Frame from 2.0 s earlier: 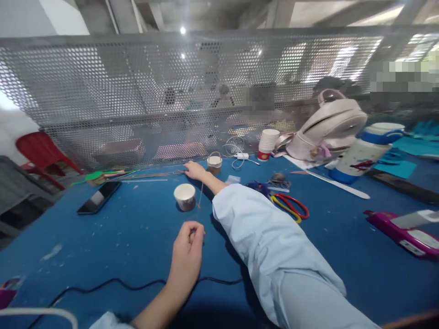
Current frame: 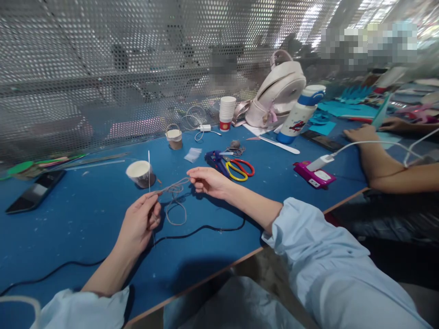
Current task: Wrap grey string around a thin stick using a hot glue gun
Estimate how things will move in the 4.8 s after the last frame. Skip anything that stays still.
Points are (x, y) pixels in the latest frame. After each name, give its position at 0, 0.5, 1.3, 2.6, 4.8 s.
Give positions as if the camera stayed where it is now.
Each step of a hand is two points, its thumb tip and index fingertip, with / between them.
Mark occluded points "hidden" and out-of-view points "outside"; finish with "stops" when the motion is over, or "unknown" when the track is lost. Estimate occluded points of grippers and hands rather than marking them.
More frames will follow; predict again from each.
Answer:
grey string: (176, 196) (176, 197) (179, 199) (161, 187) (222, 188)
thin white stick: (150, 187) (149, 189) (149, 186) (87, 181) hidden
left hand: (161, 195)/(162, 194) (162, 196)/(161, 196) (166, 197)/(164, 191) (115, 186)/(115, 185) (138, 190)/(136, 189)
right hand: (189, 176)/(189, 174) (190, 179)/(189, 177) (180, 189)/(180, 192) (189, 177)/(190, 175) (315, 174)/(311, 172)

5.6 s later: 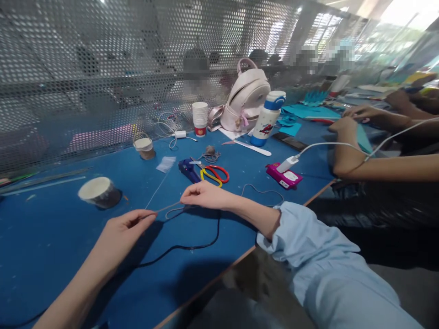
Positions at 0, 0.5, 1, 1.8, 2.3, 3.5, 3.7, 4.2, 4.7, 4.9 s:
grey string: (180, 209) (179, 211) (177, 210) (223, 205) (180, 210) (198, 205) (214, 220) (200, 226) stops
thin white stick: (149, 203) (133, 200) (143, 207) (152, 207) (134, 204) (131, 204) (132, 205) (149, 205) (147, 196) (147, 193)
left hand: (155, 215)/(154, 217) (156, 213)/(153, 208) (160, 217)/(158, 220) (165, 221)/(164, 221) (153, 217)/(149, 216) (147, 214)/(146, 212) (147, 212)/(147, 210) (152, 213)/(157, 214) (156, 213)/(158, 211) (148, 206)/(149, 205)
right hand: (182, 201)/(182, 205) (181, 205)/(179, 209) (179, 203)/(177, 206) (160, 240)/(154, 225) (179, 199)/(179, 202) (213, 206)/(220, 216) (268, 302)/(254, 284) (168, 187)/(166, 184) (160, 195)/(158, 198) (168, 201)/(163, 199)

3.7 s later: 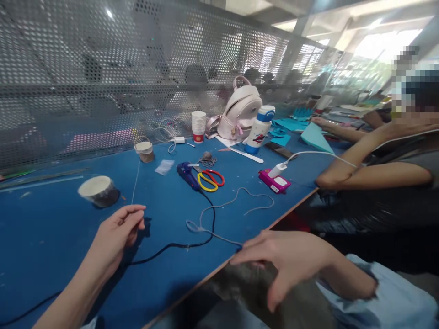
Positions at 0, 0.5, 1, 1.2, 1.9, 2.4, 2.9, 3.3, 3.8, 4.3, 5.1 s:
red and yellow scissors: (207, 177) (207, 177) (207, 177) (207, 177) (205, 176) (209, 174) (237, 167) (107, 239) (34, 255) outside outside
grey string: (209, 219) (196, 224) stops
thin white stick: (132, 201) (148, 202) (147, 194) (146, 192) (90, 232) (39, 281) outside outside outside outside outside
left hand: (147, 209)/(146, 208) (152, 209)/(155, 211) (154, 210)/(156, 209) (147, 203)/(147, 203) (98, 249)/(100, 241) (57, 279)/(58, 261) (6, 280)/(8, 262) outside outside outside outside
right hand: (257, 288)/(245, 275) (168, 185)/(166, 182) (160, 193)/(157, 196) (166, 200)/(161, 198) (212, 177)/(212, 179) (214, 179)/(216, 174) (228, 165)/(219, 164) (81, 265)/(98, 239) outside/(38, 264) outside/(9, 272) outside

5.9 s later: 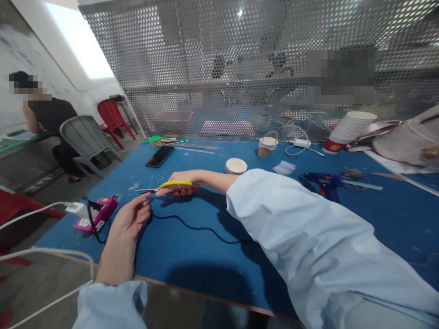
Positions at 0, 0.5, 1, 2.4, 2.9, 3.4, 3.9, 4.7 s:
red and yellow scissors: (165, 186) (173, 195) (257, 220) (263, 178) (271, 180) stops
grey string: (341, 256) (341, 256) (341, 256) (341, 256) (341, 256) (341, 256) (339, 264) (432, 264)
thin white stick: (137, 235) (138, 234) (154, 219) (264, 224) (276, 222) (261, 231) (254, 233) hidden
left hand: (148, 198)/(150, 194) (144, 197)/(142, 196) (158, 195)/(156, 191) (280, 206)/(273, 200) (283, 221)/(281, 216) (276, 210)/(271, 209) (268, 212)/(266, 207) (290, 229)/(284, 226)
right hand: (156, 197)/(174, 194) (168, 206)/(177, 197) (261, 227)/(257, 209) (266, 177)/(265, 177) (289, 202)/(290, 207) (319, 195)/(315, 199) (315, 228)/(306, 224) (291, 228)/(293, 233)

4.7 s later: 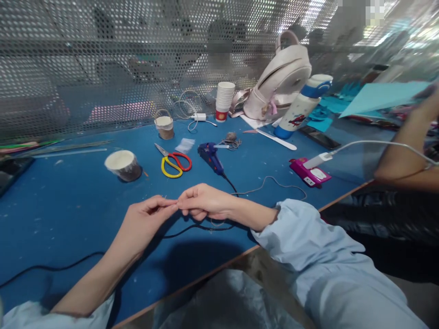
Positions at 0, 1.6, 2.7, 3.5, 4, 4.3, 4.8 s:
grey string: (248, 191) (220, 222) (268, 187) (269, 191) (263, 190) (256, 192) (267, 192)
thin white stick: hidden hidden (138, 231) (180, 226) (177, 223) (181, 230) (175, 217)
left hand: (177, 207)/(176, 205) outside/(159, 322) (184, 219)/(181, 224) (183, 225)/(177, 233) (179, 222)/(174, 230) (182, 228)/(178, 235) (172, 214)/(173, 215)
right hand: (174, 207)/(180, 209) (182, 191)/(185, 195) (198, 226)/(199, 224) (213, 224)/(213, 221) (213, 226)/(214, 226) (231, 234)/(228, 233) (212, 213)/(215, 219)

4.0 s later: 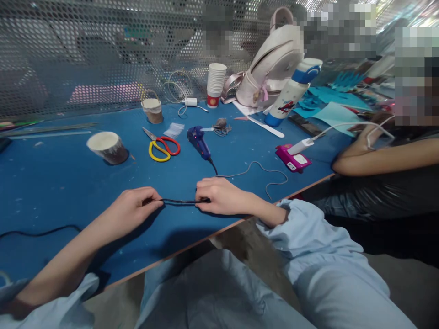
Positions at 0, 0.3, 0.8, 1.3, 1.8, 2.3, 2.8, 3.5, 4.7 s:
grey string: (246, 171) (239, 173) (247, 170) (233, 175) (230, 177) (234, 194) (230, 208) (230, 211) (243, 171)
thin white stick: (163, 202) (167, 208) (162, 197) (171, 208) (124, 213) (123, 216) (134, 213) (178, 211) (164, 183)
left hand: (164, 201)/(160, 208) (168, 206)/(164, 213) (159, 193)/(160, 195) (179, 204)/(179, 206) (177, 206)/(176, 211) (177, 208)/(176, 210) (183, 215)/(184, 215) (175, 199)/(184, 202) (165, 190)/(166, 183)
right hand: (198, 205)/(200, 206) (215, 212)/(213, 212) (197, 193)/(200, 198) (211, 208)/(208, 208) (213, 203)/(216, 207) (277, 239)/(267, 245) (206, 194)/(208, 193) (227, 195)/(216, 197) (167, 188)/(151, 172)

